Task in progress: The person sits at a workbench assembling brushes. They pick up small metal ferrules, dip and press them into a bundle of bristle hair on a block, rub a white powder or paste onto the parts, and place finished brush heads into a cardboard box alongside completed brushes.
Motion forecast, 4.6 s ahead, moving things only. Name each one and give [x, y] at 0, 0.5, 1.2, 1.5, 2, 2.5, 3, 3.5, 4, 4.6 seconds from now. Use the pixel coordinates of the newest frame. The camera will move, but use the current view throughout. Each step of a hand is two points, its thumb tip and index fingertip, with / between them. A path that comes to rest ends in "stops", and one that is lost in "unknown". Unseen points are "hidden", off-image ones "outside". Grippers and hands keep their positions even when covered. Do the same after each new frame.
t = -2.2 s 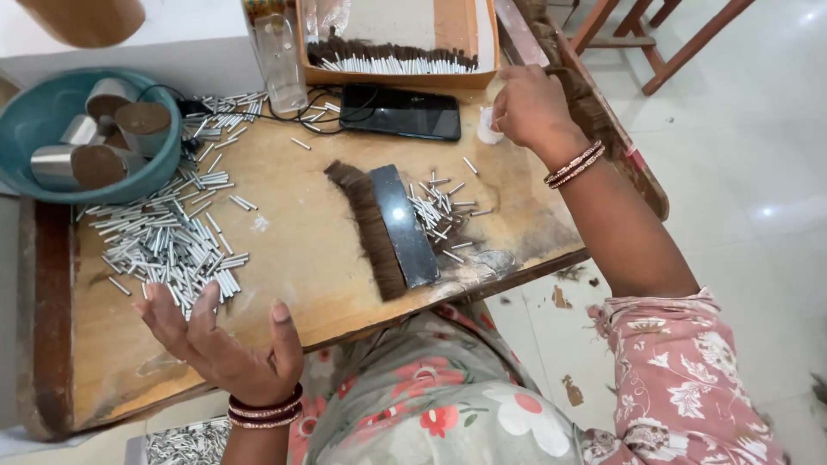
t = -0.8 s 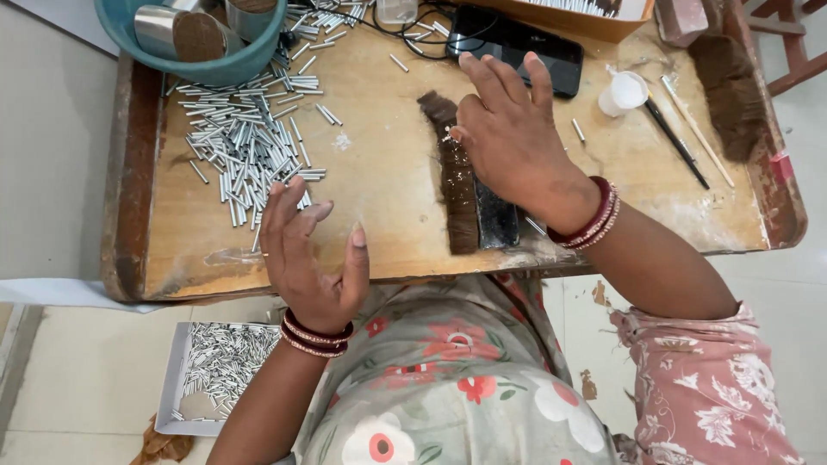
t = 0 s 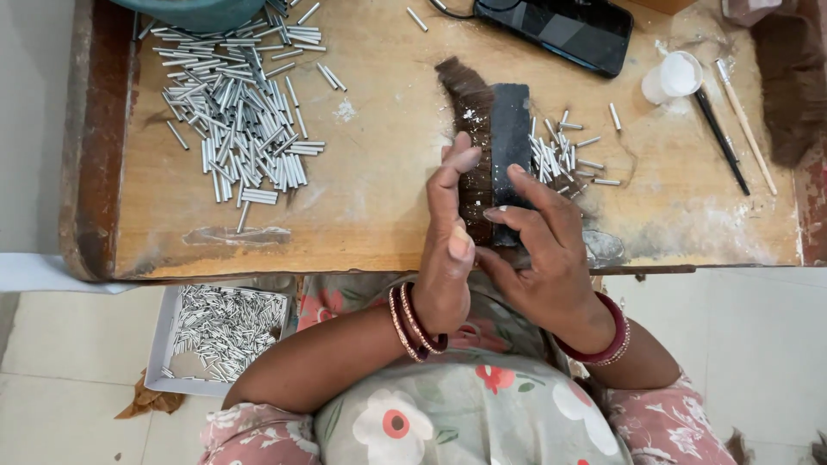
small silver metal ferrule: hidden hidden hidden hidden hidden hidden hidden hidden [543, 235] [550, 262]
small tuft of brown bristles: hidden hidden hidden [503, 258] [503, 254] [493, 254] [508, 262] [517, 247] [558, 243] [559, 268]
left hand: [451, 240]/[462, 153] [444, 227]/[408, 157] [468, 247]/[464, 233] [480, 254]/[470, 222] [494, 261]/[491, 260] [487, 261]/[482, 265] [370, 188]/[371, 176] [301, 116]/[300, 106] [522, 226]/[526, 221] [529, 256]/[533, 245]
right hand: [483, 245]/[499, 214] [488, 239]/[487, 231] [487, 230]/[495, 228] [517, 250]/[532, 239] [513, 257]/[518, 250] [491, 276]/[498, 241] [541, 252]/[547, 243] [549, 246]/[556, 236] [576, 252]/[570, 237] [555, 263]/[580, 265]

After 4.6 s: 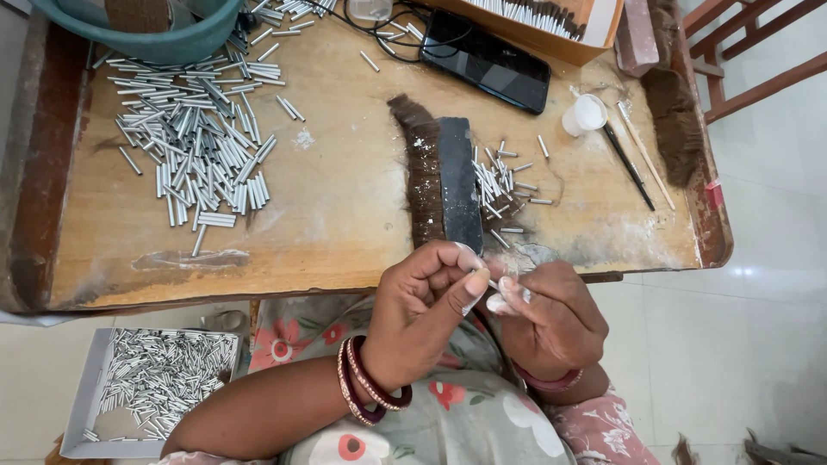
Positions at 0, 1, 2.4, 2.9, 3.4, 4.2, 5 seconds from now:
small tuft of brown bristles: hidden hidden hidden [461, 285] [466, 283] [452, 279] [482, 281]
left hand: [475, 280]/[478, 270] [467, 290]/[474, 276] [421, 278]/[416, 249] [437, 282]/[426, 255] [456, 290]/[450, 292] [393, 242]/[388, 226] [444, 252]/[458, 230]
right hand: [498, 285]/[519, 285] [488, 284]/[501, 285] [436, 255]/[444, 254] [479, 274]/[490, 267] [480, 283]/[481, 282] [481, 272]/[487, 265] [512, 282]/[509, 269]

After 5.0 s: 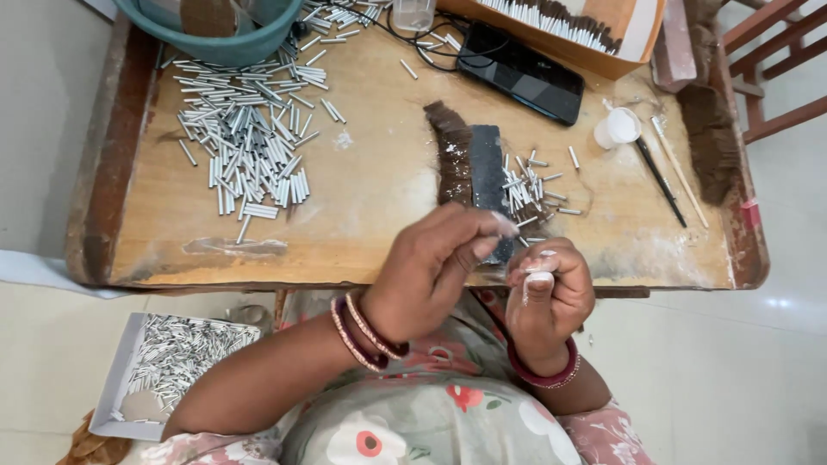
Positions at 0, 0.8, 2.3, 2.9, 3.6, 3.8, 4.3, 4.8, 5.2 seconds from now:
small silver metal ferrule: [521, 239] [527, 280] [513, 291] hidden hidden hidden hidden hidden hidden
small tuft of brown bristles: [509, 275] [537, 287] [521, 294] hidden hidden hidden hidden hidden hidden
small tuft of brown bristles: hidden hidden hidden hidden hidden hidden [476, 258] [502, 269] [468, 265]
left hand: [474, 243]/[490, 222] [506, 273]/[513, 268] [498, 287]/[500, 281] [463, 272]/[451, 177] [432, 248]/[407, 192] [445, 271]/[442, 234] [454, 261]/[453, 250] [501, 279]/[502, 270] [461, 274]/[460, 279]
right hand: [540, 277]/[536, 265] [539, 280]/[554, 282] [504, 290]/[526, 287] [527, 219]/[539, 201] [470, 258]/[472, 248] [466, 254]/[469, 253] [485, 249]/[490, 248] [509, 277]/[514, 263] [506, 289]/[511, 258]

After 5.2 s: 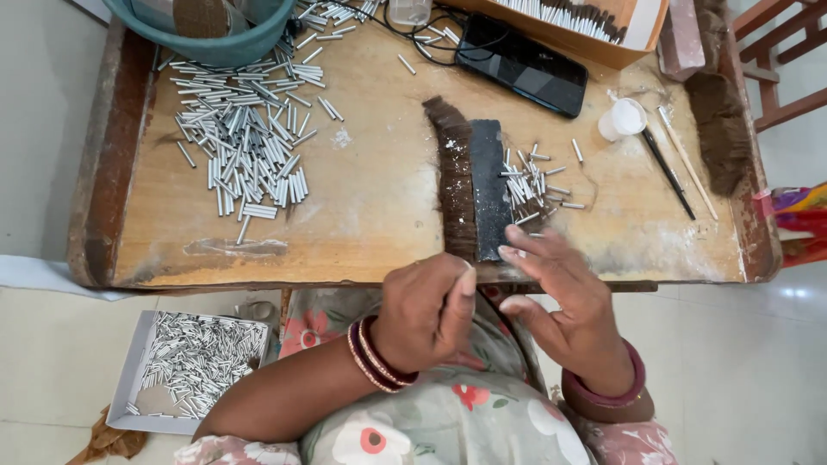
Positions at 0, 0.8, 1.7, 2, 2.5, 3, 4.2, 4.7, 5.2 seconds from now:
small silver metal ferrule: hidden hidden [532, 261] [535, 275] [527, 284] [524, 289] hidden hidden hidden
small tuft of brown bristles: [470, 265] [505, 279] [544, 268] [547, 283] [545, 293] [532, 294] hidden hidden hidden
left hand: [463, 274]/[463, 279] [299, 132]/[305, 127] [511, 253]/[515, 249] [513, 269]/[519, 265] [507, 285]/[512, 271] [507, 290]/[509, 280] [477, 276]/[463, 178] [477, 270]/[439, 198] [458, 266]/[459, 231]
right hand: [511, 289]/[515, 258] [544, 273]/[547, 259] [558, 278]/[558, 264] [553, 291]/[567, 278] [517, 311]/[557, 283] [526, 283]/[544, 285] [548, 222]/[561, 199] [500, 276]/[508, 263] [477, 254]/[484, 251]

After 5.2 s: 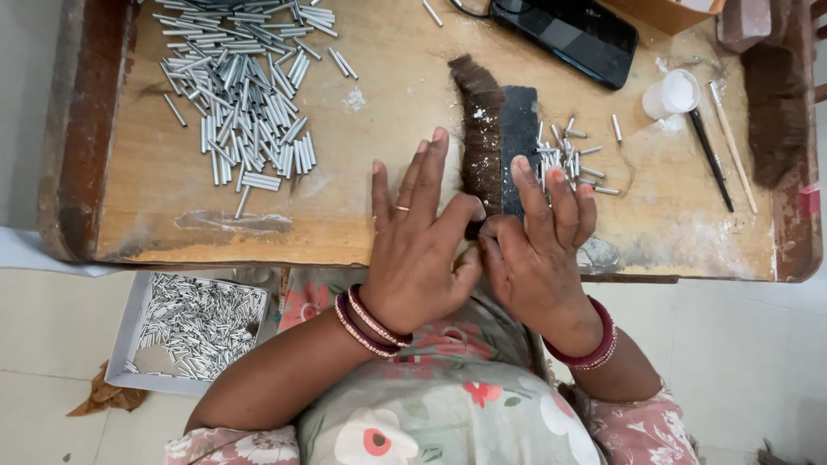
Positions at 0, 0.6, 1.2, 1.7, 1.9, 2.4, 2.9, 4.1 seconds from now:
small silver metal ferrule: hidden hidden hidden hidden hidden hidden [566, 254] [561, 276]
small tuft of brown bristles: hidden [517, 256] [514, 261] [532, 268] [537, 262] [543, 255] [579, 262] [570, 281]
left hand: [466, 248]/[470, 210] [490, 255]/[485, 216] [515, 271]/[508, 280] [295, 58]/[300, 57] [295, 54]/[300, 57] [399, 128]/[416, 101] [543, 243]/[547, 239] [543, 271]/[546, 261]
right hand: [487, 234]/[494, 232] [537, 267]/[552, 258] [516, 266]/[531, 261] [576, 266]/[581, 255] [576, 265]/[585, 250] [580, 261]/[581, 247] [594, 275]/[590, 260] [559, 274]/[581, 272]

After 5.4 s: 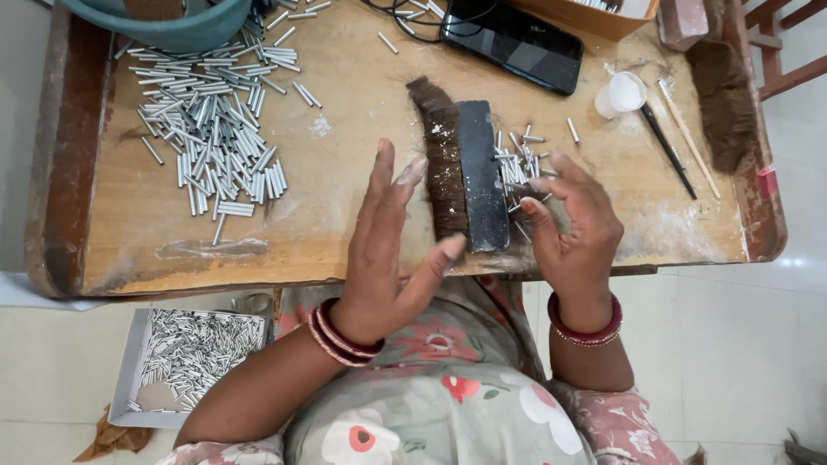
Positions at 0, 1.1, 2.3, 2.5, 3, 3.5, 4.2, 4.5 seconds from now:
small tuft of brown bristles: hidden hidden [474, 253] [478, 266] [480, 260] [501, 254] [542, 255] [542, 264]
left hand: [453, 238]/[429, 175] [434, 253]/[432, 216] [443, 254]/[441, 255] [471, 275]/[466, 272] [381, 183]/[383, 172] [245, 71]/[241, 61] [504, 237]/[508, 233] [502, 245]/[507, 242]
right hand: [525, 207]/[536, 194] [456, 235]/[464, 237] [520, 259]/[525, 244] [478, 294]/[487, 245] [508, 249]/[519, 250] [536, 249]/[549, 235] [555, 269]/[554, 251] [544, 274]/[560, 260]

